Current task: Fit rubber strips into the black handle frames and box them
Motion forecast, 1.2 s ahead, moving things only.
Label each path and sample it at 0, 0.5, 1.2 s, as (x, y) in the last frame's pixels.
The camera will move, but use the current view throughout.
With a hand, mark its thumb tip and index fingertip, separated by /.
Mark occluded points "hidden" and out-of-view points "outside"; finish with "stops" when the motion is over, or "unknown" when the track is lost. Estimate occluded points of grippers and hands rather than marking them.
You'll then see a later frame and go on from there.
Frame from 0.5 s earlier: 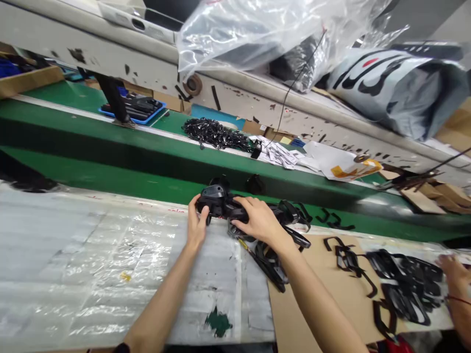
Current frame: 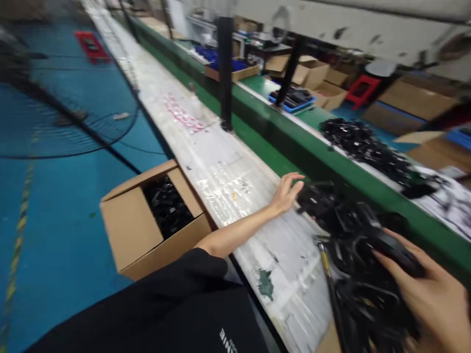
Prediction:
black handle frame: (389, 253) (312, 245) (258, 247)
left hand: (302, 180)/(303, 177) (181, 221)/(182, 220) (186, 222)/(180, 218)
right hand: (376, 247)/(385, 234) (293, 250)/(302, 241) (258, 249)/(262, 245)

